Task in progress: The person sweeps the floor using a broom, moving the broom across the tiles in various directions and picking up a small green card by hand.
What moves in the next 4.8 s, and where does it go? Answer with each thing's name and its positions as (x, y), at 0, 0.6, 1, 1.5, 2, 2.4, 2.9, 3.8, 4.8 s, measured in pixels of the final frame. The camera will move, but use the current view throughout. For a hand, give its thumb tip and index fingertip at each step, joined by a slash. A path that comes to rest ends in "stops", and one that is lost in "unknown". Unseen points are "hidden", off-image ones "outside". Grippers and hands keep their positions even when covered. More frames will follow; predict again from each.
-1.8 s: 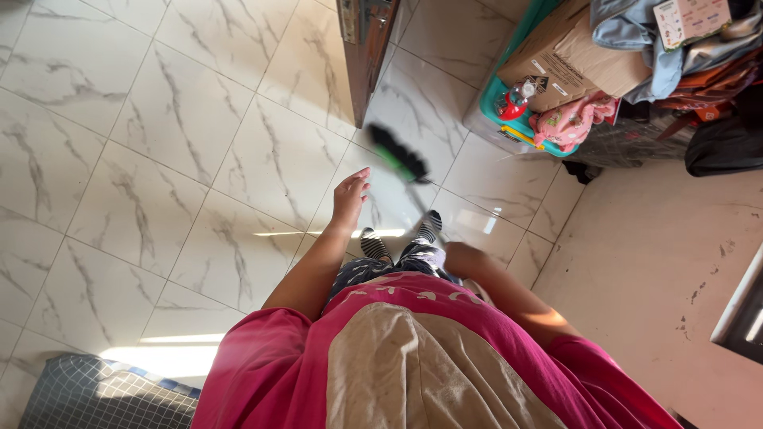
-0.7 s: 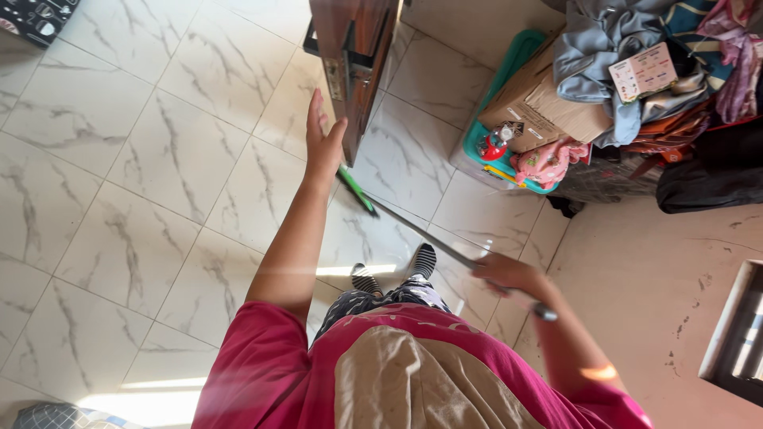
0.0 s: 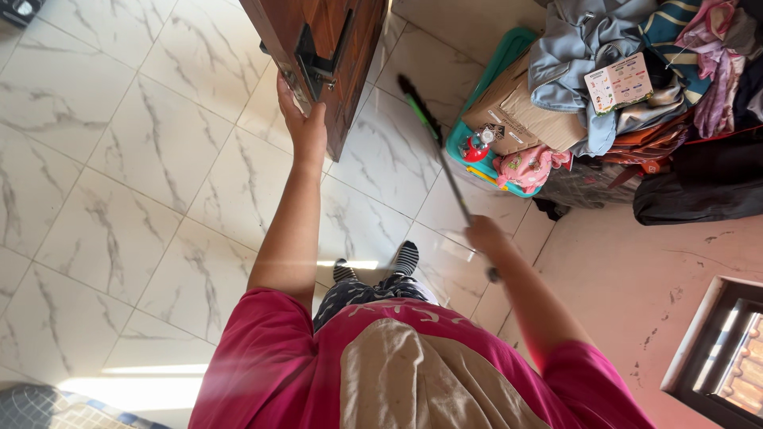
green and black broom: (446, 167) (420, 249) (419, 236) (352, 183) (393, 201) (340, 137) (372, 202) (269, 125) (236, 258)
brown wooden door: (328, 54) (359, 49) (426, 37) (459, 2) stops
left hand: (319, 104)/(282, 70) (373, 125)/(341, 92) (365, 166)/(335, 135) (296, 214)/(252, 204) (263, 192)/(228, 175) (249, 192)/(221, 171) (216, 217)/(194, 202) (168, 249)/(147, 244) (155, 347)/(143, 357)
right hand: (468, 233)/(470, 233) (468, 289)/(465, 284) (474, 292)/(474, 293) (385, 192)/(378, 200) (424, 258)/(428, 252) (353, 164)/(351, 164) (399, 258)/(408, 262) (315, 194)/(315, 188) (277, 205)/(283, 205)

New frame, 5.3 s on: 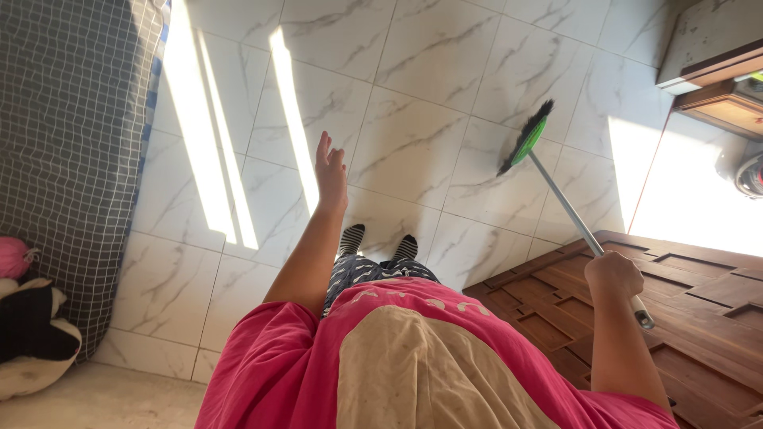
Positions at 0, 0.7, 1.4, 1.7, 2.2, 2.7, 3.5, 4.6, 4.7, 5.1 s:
green and black broom: (560, 197) (451, 206) (630, 203) (516, 231) (480, 247) (567, 192) (196, 146) (426, 110) (450, 96) (360, 70)
left hand: (341, 151)/(325, 133) (403, 168)/(391, 148) (447, 173)/(439, 152) (463, 178)/(457, 157) (435, 174)/(428, 154) (380, 161)/(372, 144) (164, 176)/(162, 167) (215, 109)/(221, 100) (231, 99)/(236, 91) (262, 53)/(268, 50)
right hand: (600, 259)/(604, 268) (508, 245)/(509, 242) (682, 273)/(689, 286) (590, 278)/(590, 275) (543, 278)/(549, 279) (629, 232)/(636, 241) (278, 143)/(273, 133) (463, 154)/(471, 154) (478, 144)/(485, 148) (437, 121)/(441, 116)

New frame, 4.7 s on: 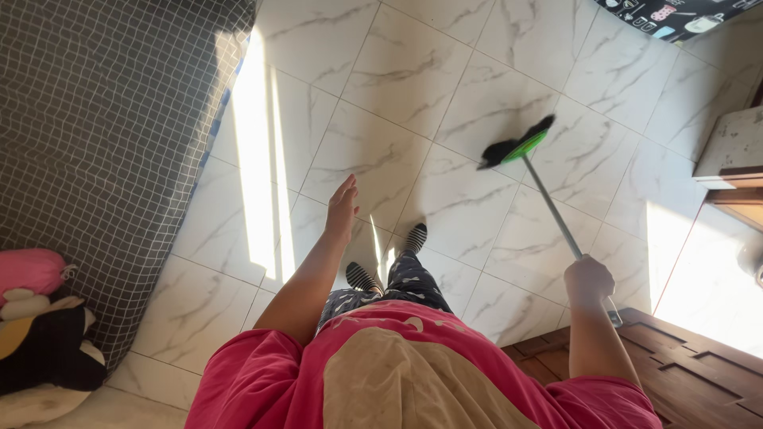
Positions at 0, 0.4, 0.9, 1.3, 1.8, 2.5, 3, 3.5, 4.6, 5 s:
green and black broom: (551, 205) (466, 168) (462, 212) (538, 144) (377, 48) (358, 20) (370, 7) (319, 15) (466, 76) (537, 139)
left hand: (352, 188)/(352, 176) (390, 151)/(390, 142) (421, 124)/(419, 117) (420, 95)/(419, 90) (331, 40)/(336, 39) (280, 5)/(286, 7) outside (268, 17)/(276, 20) (439, 15)/(443, 21) (473, 18)/(473, 26)
right hand: (579, 259)/(582, 261) (542, 231)/(541, 223) (528, 222)/(524, 220) (608, 175)/(612, 179) (460, 82)/(455, 68) (418, 56)/(416, 61) (433, 53)/(434, 52) (387, 47)/(379, 44) (515, 139)/(512, 134) (596, 190)/(600, 196)

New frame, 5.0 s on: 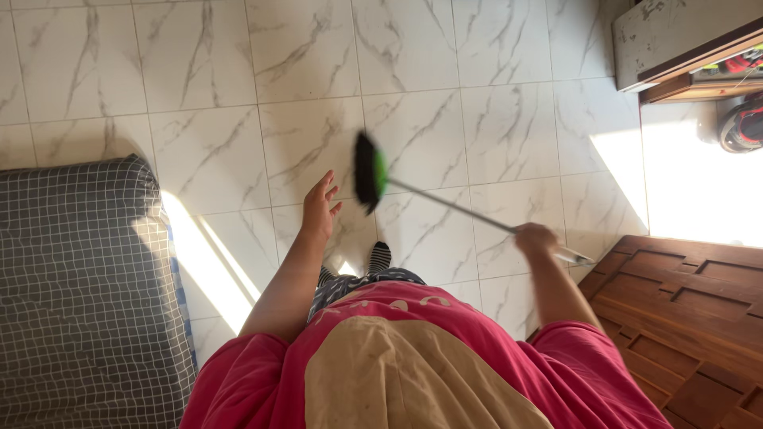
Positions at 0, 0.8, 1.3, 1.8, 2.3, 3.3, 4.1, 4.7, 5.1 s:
green and black broom: (448, 205) (421, 243) (449, 183) (233, 142) (166, 120) (329, 51) outside (428, 11) outside
left hand: (326, 178)/(332, 172) (369, 169)/(375, 162) (319, 161)/(327, 154) (184, 154)/(198, 145) (92, 172)/(113, 166) (192, 53)/(210, 52) (179, 28)/(195, 31) outside outside
right hand: (520, 233)/(527, 232) (488, 264)/(487, 266) (519, 207)/(524, 211) (320, 133)/(322, 128) (232, 109)/(240, 113) (406, 91)/(412, 91) (322, 18)/(319, 17) (470, 57)/(471, 65) (392, 22)/(398, 22)

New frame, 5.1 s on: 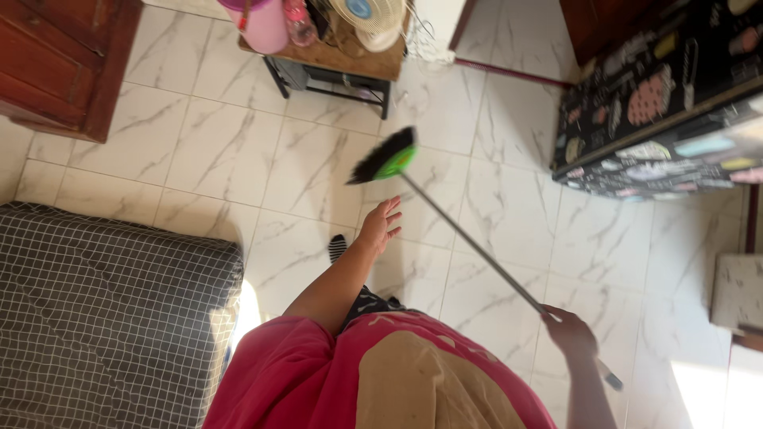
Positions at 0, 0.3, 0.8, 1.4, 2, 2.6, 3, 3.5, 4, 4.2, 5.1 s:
green and black broom: (467, 238) (384, 184) (359, 128) (362, 148) (395, 173) (479, 213) (365, 162) (480, 220) (514, 213) (461, 228) (549, 204)
left hand: (386, 201)/(399, 197) (342, 165)/(353, 163) (323, 161)/(331, 160) (336, 174)/(343, 174) (358, 177)/(366, 178) (367, 172)/(378, 173) (341, 134)/(354, 137) (362, 113)/(375, 121) (419, 120)/(431, 129) (453, 131)/(464, 140) (488, 108)/(498, 118)
right hand: (543, 313)/(545, 305) (456, 224)/(456, 219) (393, 181)/(396, 176) (358, 210)/(362, 206) (431, 234)/(437, 232) (514, 292)/(521, 289) (417, 214)/(417, 208) (507, 283)/(515, 290) (537, 304)/(542, 299) (501, 298)/(502, 290) (597, 280)/(597, 287)

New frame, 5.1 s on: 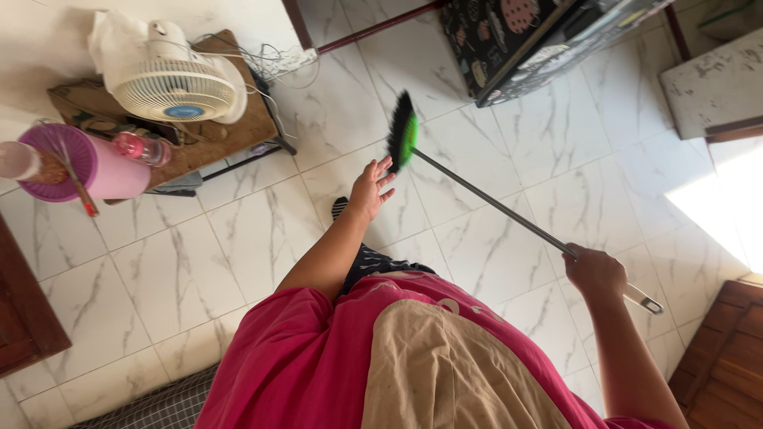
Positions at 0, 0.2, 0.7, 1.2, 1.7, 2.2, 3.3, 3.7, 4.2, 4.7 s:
green and black broom: (486, 198) (416, 158) (383, 102) (488, 165) (379, 61) (441, 111) (476, 170) (596, 193) (464, 223) (563, 189)
left hand: (374, 162)/(390, 158) (346, 135)/(362, 134) (286, 83)/(305, 85) (326, 66)/(346, 73) (301, 67)/(320, 73) (308, 71)/(327, 78) (402, 73)/(418, 83) (458, 97)/(470, 109) (498, 111)/(507, 124) (481, 83)/(493, 93)
right hand: (565, 254)/(569, 256) (490, 200)/(491, 194) (432, 142)/(443, 146) (528, 218)/(536, 239) (428, 117)/(430, 122) (467, 174)/(468, 180) (523, 227)/(528, 231) (595, 267)/(593, 273) (497, 278)/(495, 278) (595, 258)/(594, 268)

